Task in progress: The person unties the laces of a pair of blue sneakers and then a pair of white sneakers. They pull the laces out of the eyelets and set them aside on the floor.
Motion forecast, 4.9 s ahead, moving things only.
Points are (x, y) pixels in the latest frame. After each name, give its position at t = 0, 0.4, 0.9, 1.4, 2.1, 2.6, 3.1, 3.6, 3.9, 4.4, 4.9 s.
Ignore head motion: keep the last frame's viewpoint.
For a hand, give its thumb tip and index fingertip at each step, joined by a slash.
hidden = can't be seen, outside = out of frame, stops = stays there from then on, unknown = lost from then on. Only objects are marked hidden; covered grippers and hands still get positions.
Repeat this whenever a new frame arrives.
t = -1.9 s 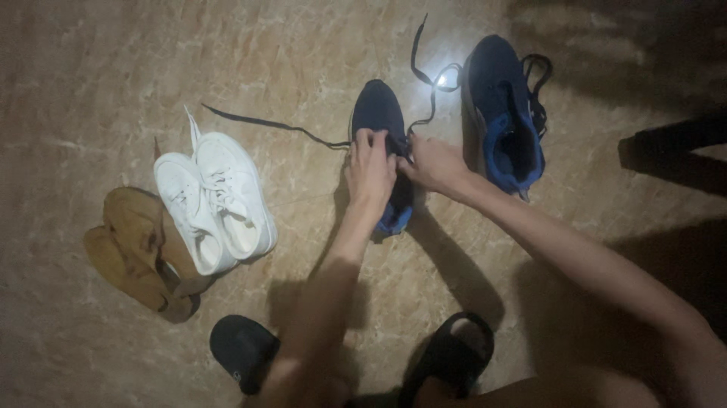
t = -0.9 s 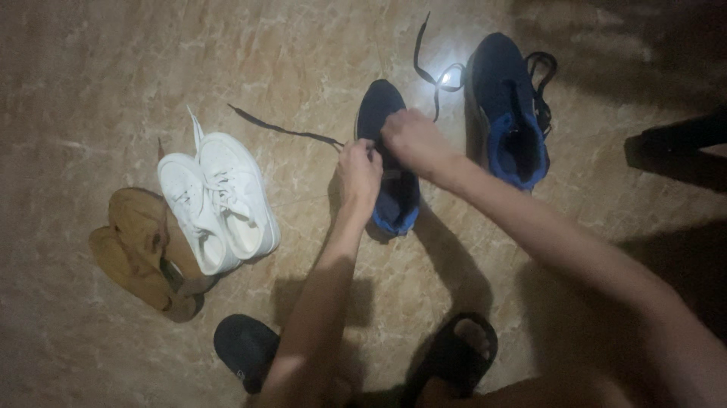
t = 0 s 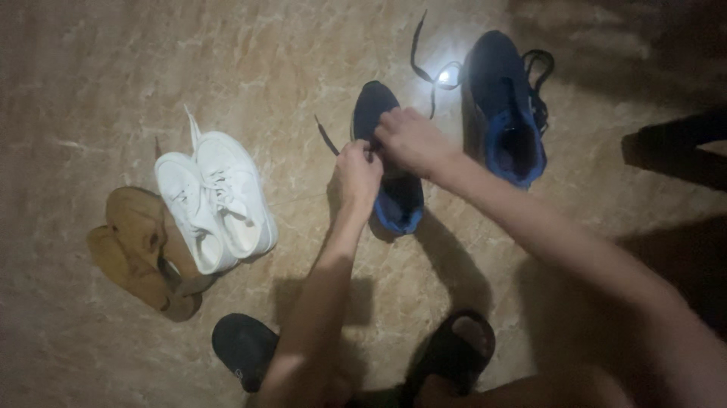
navy blue sneaker: (387, 158) (392, 157) (394, 159) (392, 163) (394, 162) (402, 165) (389, 162) (387, 162) (388, 163) (392, 162) (385, 169)
black shoelace: (384, 138) (410, 101) (433, 105) (415, 134) (393, 131) (388, 104) (401, 125) (373, 129) (380, 129) (421, 118) (412, 135)
left hand: (374, 155)/(369, 148) (377, 155)/(370, 146) (392, 151)/(388, 136) (351, 132)/(359, 132) (353, 116)/(362, 112) (413, 156)/(394, 129) (362, 124)/(382, 131) (304, 138)/(318, 152) (356, 160)/(330, 151) (380, 185)/(378, 142) (375, 180)/(371, 133)
right hand: (388, 148)/(389, 137) (447, 78)/(447, 71) (443, 109)/(453, 96) (422, 160)/(430, 143) (398, 142)/(396, 133) (373, 92)/(377, 121) (396, 155)/(411, 138) (405, 148)/(419, 149) (401, 134)/(399, 120) (485, 85)/(492, 83) (409, 146)/(402, 134)

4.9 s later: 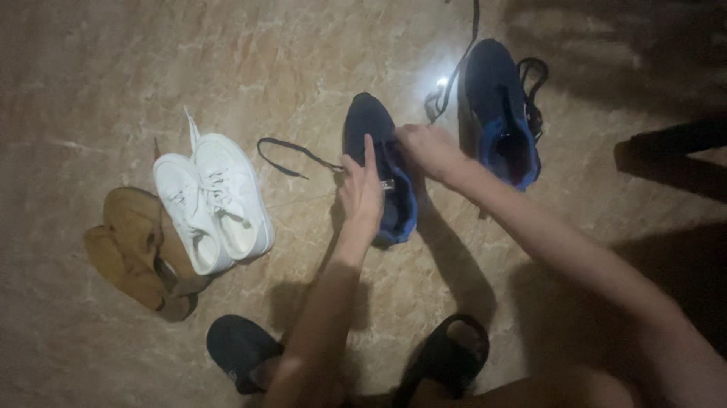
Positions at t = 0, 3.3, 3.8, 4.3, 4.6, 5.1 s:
black shoelace: (407, 135) (367, 53) (370, 85) (364, 96) (376, 156) (432, 126)
left hand: (369, 179)/(366, 132) (375, 71)/(398, 85) (393, 136)/(402, 147) (385, 136)/(409, 134) (373, 139)/(396, 130) (429, 139)/(441, 147)

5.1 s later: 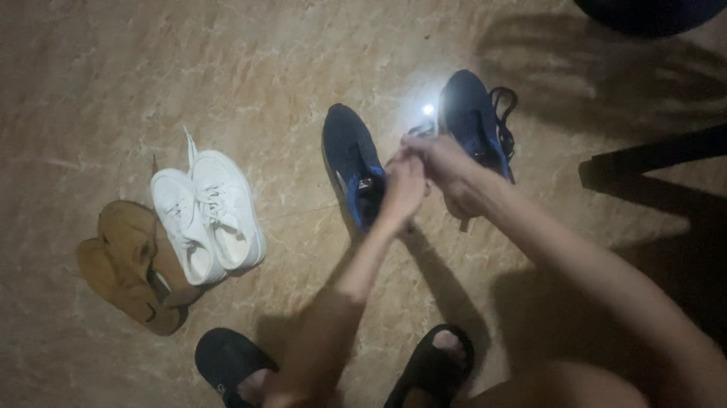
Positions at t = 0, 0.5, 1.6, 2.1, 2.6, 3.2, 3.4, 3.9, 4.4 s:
navy blue sneaker: (357, 170) (357, 170) (387, 156) (393, 154) (405, 150) (411, 143) stops
white sneaker: (227, 210) (227, 210) (227, 210) (227, 210) (227, 210) (225, 201) (226, 201) (309, 167) (321, 172)
left hand: (414, 150)/(425, 159) (432, 181)/(413, 159) (423, 195)/(407, 163) (426, 196)/(413, 161) (258, 225)/(239, 208) (223, 240)/(201, 233) (222, 237)/(203, 234) (296, 202)/(286, 200) (314, 192)/(297, 178)
right hand: (405, 138)/(401, 148) (402, 112)/(402, 114) (425, 193)/(432, 164) (421, 195)/(421, 170) (400, 185)/(384, 159) (241, 234)/(253, 209) (249, 221)/(258, 205) (332, 199)/(337, 166) (328, 194)/(338, 174)

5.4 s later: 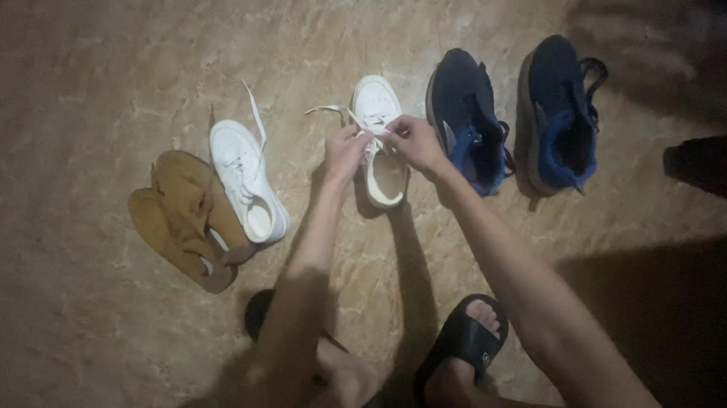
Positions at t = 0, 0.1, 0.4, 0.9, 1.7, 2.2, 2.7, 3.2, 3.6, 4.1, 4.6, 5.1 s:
white shoelace: (375, 130) (374, 131) (375, 123) (367, 136) (352, 141) (365, 137) (368, 141) (368, 142) (372, 145) (369, 140) (371, 144) (366, 146)
left hand: (369, 136)/(371, 126) (368, 139)/(368, 127) (350, 122)/(357, 136) (277, 123)/(291, 123) (339, 170)/(327, 151) (365, 165)/(357, 142) (367, 167)/(359, 142) (374, 161)/(373, 147) (367, 153)/(363, 150) (368, 158)/(364, 157) (370, 161)/(364, 152) (336, 157)/(331, 155)
right hand: (387, 137)/(389, 136) (387, 137)/(388, 136) (399, 127)/(393, 130) (408, 127)/(407, 129) (454, 98)/(463, 79) (372, 157)/(374, 149) (375, 149)/(382, 149) (383, 160)/(392, 150) (387, 163)/(395, 154) (386, 163)/(393, 143) (391, 163)/(394, 155) (394, 160)/(395, 154)

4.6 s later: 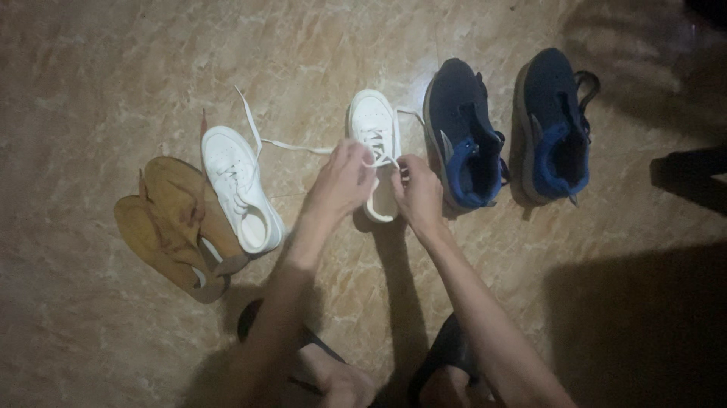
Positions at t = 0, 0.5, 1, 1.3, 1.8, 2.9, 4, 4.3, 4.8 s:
left hand: (375, 169)/(369, 160) (342, 164)/(336, 161) (373, 163)/(365, 161) (317, 168)/(312, 162) (377, 172)/(369, 169) (364, 168)/(359, 158) stops
right hand: (396, 171)/(399, 164) (399, 168)/(400, 162) (399, 166)/(401, 164) (399, 163)/(402, 163) (400, 164)/(402, 164) (379, 174)/(380, 151) (398, 155)/(401, 147) (401, 159)/(405, 144) (398, 164)/(398, 156)

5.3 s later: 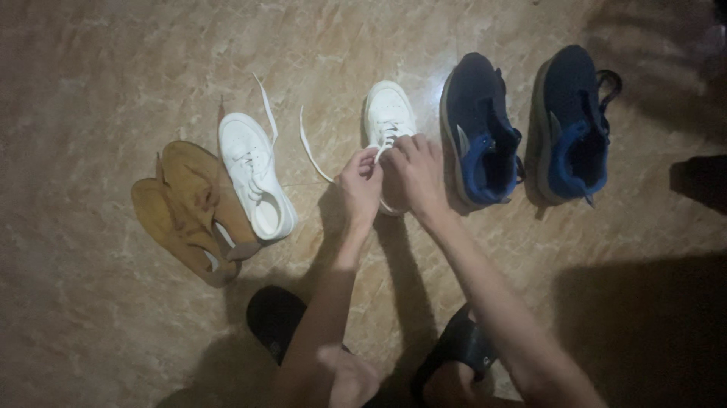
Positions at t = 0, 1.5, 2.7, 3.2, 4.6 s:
left hand: (378, 163)/(375, 148) (401, 147)/(396, 137) (385, 129)/(376, 117) (378, 138)/(370, 135) (389, 136)/(385, 132)
right hand: (389, 168)/(387, 157) (411, 151)/(419, 141) (412, 150)/(415, 147) stops

